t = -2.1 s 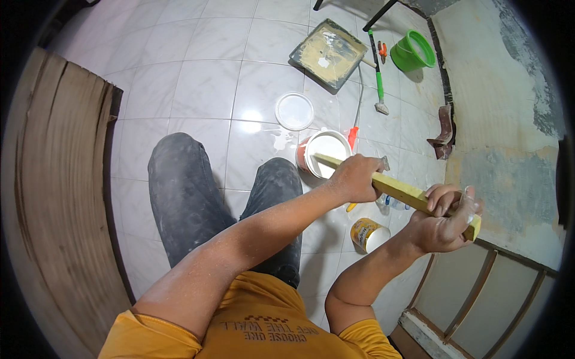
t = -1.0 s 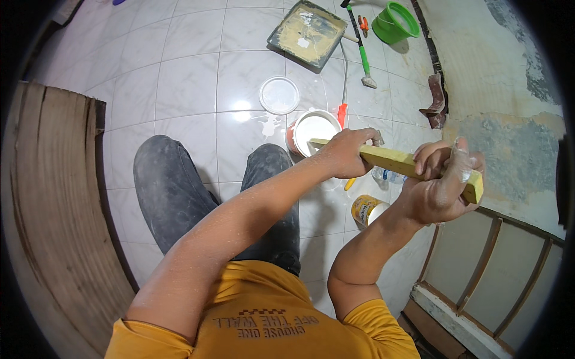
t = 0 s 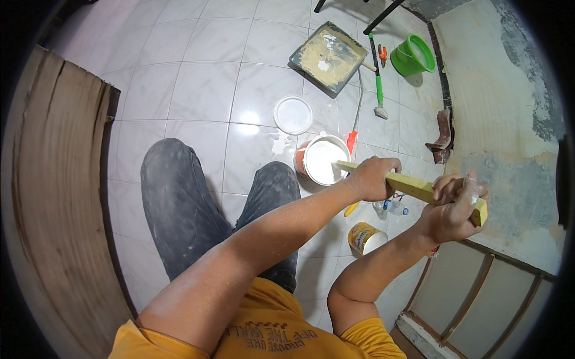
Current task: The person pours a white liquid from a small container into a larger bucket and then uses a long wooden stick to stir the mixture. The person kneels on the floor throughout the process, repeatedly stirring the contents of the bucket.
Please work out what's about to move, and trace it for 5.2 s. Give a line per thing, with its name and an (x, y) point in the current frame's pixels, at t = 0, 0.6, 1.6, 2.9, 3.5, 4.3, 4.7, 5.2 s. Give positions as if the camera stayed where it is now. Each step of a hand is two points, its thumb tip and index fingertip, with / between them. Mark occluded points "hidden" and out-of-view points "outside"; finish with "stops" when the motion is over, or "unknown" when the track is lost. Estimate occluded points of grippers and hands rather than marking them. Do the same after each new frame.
long yellow wooden stick: (398, 182) (399, 171) (396, 158) (407, 83) (387, 86) (386, 200) (372, 216) (367, 216)
left hand: (388, 188)/(394, 174) (390, 177)/(394, 163) (379, 174)/(380, 162) (373, 172)/(379, 153) (369, 167)/(368, 156) (373, 203)/(378, 186) (367, 208)/(372, 197) (365, 208)/(371, 197)
right hand: (473, 173)/(465, 197) (478, 168)/(468, 186) (464, 120)/(460, 137) (424, 84)/(424, 103) (411, 89)/(416, 110) (442, 198)/(434, 222) (414, 259)/(408, 270) (410, 262)/(404, 273)

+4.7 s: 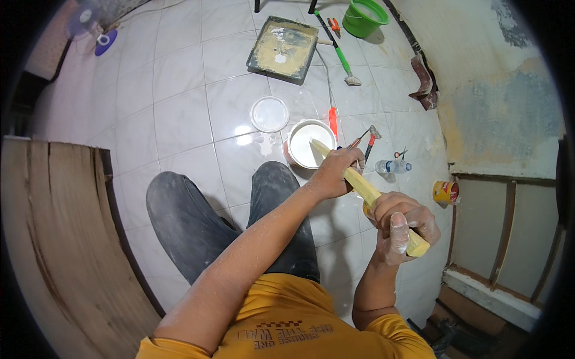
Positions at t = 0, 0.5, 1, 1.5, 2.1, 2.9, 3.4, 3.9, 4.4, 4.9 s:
long yellow wooden stick: (358, 182) (353, 184) (350, 184) (362, 187) (393, 178) (400, 183) (367, 151) (362, 158) (363, 154) (359, 153)
left hand: (359, 177)/(360, 164) (357, 177)/(358, 164) (356, 177)/(358, 164) (366, 182)/(369, 166) (455, 210)/(459, 163) (399, 183)/(393, 138) (365, 152)/(356, 118) (360, 159)/(356, 126) (354, 158)/(355, 129) (354, 158)/(352, 135)
right hand: (402, 211)/(403, 225) (397, 215)/(399, 229) (383, 215)/(388, 230) (419, 227)/(417, 233) unknown

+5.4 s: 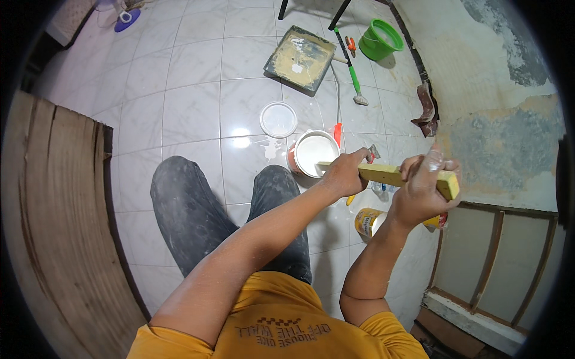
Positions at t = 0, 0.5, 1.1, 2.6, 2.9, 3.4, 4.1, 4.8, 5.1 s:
long yellow wooden stick: (374, 172) (380, 168) (377, 167) (408, 128) (408, 112) (403, 110) (394, 117) (403, 118) (398, 123)
left hand: (363, 176)/(366, 158) (371, 173)/(373, 159) (367, 172)/(368, 157) (363, 156)/(358, 143) (368, 167)/(366, 153) (373, 164)/(374, 142) (367, 172)/(373, 147) (358, 168)/(363, 150) (360, 156)/(365, 139)
right hand: (434, 147)/(435, 171) (443, 142)/(438, 163) (443, 140)/(441, 161) (425, 107)/(421, 134) (421, 96)/(419, 122) (415, 91)/(414, 118) (408, 96)/(411, 125) (414, 96)/(415, 125) (415, 97)/(413, 125)

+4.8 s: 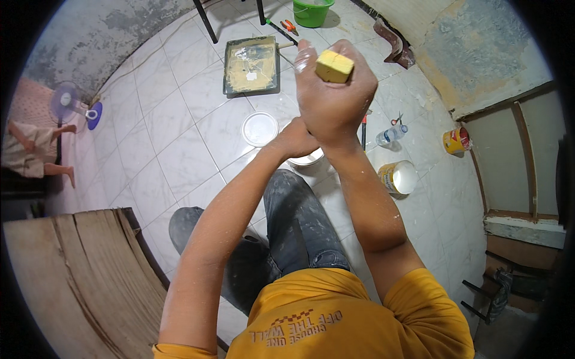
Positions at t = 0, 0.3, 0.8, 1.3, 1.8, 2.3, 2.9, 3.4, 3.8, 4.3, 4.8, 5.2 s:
long yellow wooden stick: (333, 69) (332, 77) (333, 74) (326, 72) (317, 62) (348, 76) (344, 82) (328, 47) (320, 122) (316, 58) (323, 71) (328, 62)
left hand: (333, 139)/(331, 119) (328, 126)/(327, 107) (322, 142)/(324, 123) (331, 142)/(332, 125) (340, 128)/(336, 110) (334, 126)/(327, 113) (335, 128)/(331, 112) (315, 123)/(310, 113) (324, 141)/(320, 130) (327, 138)/(324, 123) (328, 136)/(327, 124) (321, 124)/(320, 117)
right hand: (300, 49)/(323, 73) (301, 48)/(321, 74) (293, 50)/(318, 76) (292, 49)/(316, 75) (288, 40)/(309, 63) (317, 46)/(335, 73) (318, 45)/(336, 73) (297, 26)/(317, 50) (312, 36)/(333, 64) (276, 42)/(303, 64) (273, 52)/(306, 75) (281, 40)/(310, 68)

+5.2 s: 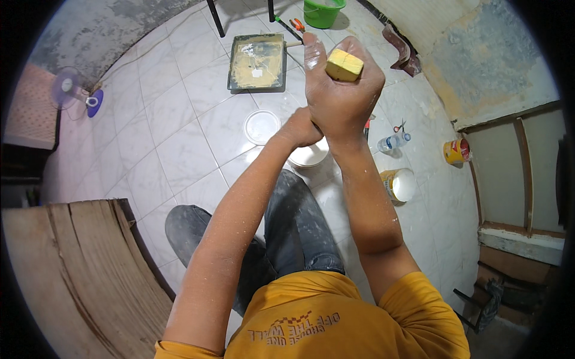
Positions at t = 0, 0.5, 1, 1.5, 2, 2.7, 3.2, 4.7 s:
long yellow wooden stick: (343, 67) (346, 77) (346, 66) (353, 78) (326, 119) (249, 127) (239, 145) (223, 143)
clear plastic water bottle: (394, 142) (394, 142) (394, 142) (394, 142) (394, 142) (394, 142) (393, 140) (327, 178)
left hand: (329, 128)/(327, 120) (330, 131)/(327, 120) (327, 128)/(326, 117) (324, 132)/(322, 123) (328, 134)/(327, 124) (290, 132)/(284, 130) (273, 134)/(272, 133) (276, 133)/(274, 133)
right hand: (303, 43)/(330, 74) (310, 47)/(335, 78) (323, 38)/(344, 68) (328, 47)/(346, 70) (325, 37)/(341, 61) (409, 113)/(426, 119) (387, 137)/(402, 138) (322, 189)/(334, 163)

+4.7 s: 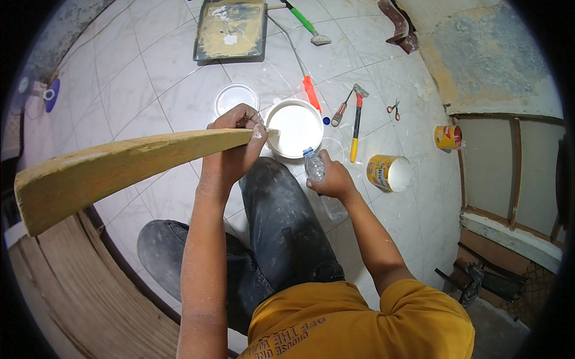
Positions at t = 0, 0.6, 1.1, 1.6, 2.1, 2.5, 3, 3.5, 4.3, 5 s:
long yellow wooden stick: (184, 146) (185, 154) (195, 132) (225, 104) (306, 86) (371, 150) (364, 139) (362, 130) (362, 140) (367, 135)
clear plastic water bottle: (316, 170) (315, 167) (342, 161) (395, 126) (396, 129) stops
left hand: (258, 127)/(255, 127) (259, 129)/(255, 129) (271, 122)/(268, 122) (297, 118)/(293, 118) (311, 121)/(305, 116) (350, 135)/(340, 130) (363, 117)/(349, 120) (362, 108)/(348, 114) (362, 122)/(348, 129) (368, 124)/(355, 126)
right hand: (310, 183)/(323, 150) (311, 183)/(324, 152) (331, 169)/(351, 142) (389, 122)/(406, 125) (401, 124)/(417, 134) (474, 255)/(499, 116) (504, 112)/(500, 140) (499, 113)/(498, 142) (503, 90)/(503, 124) (503, 76)/(505, 122)

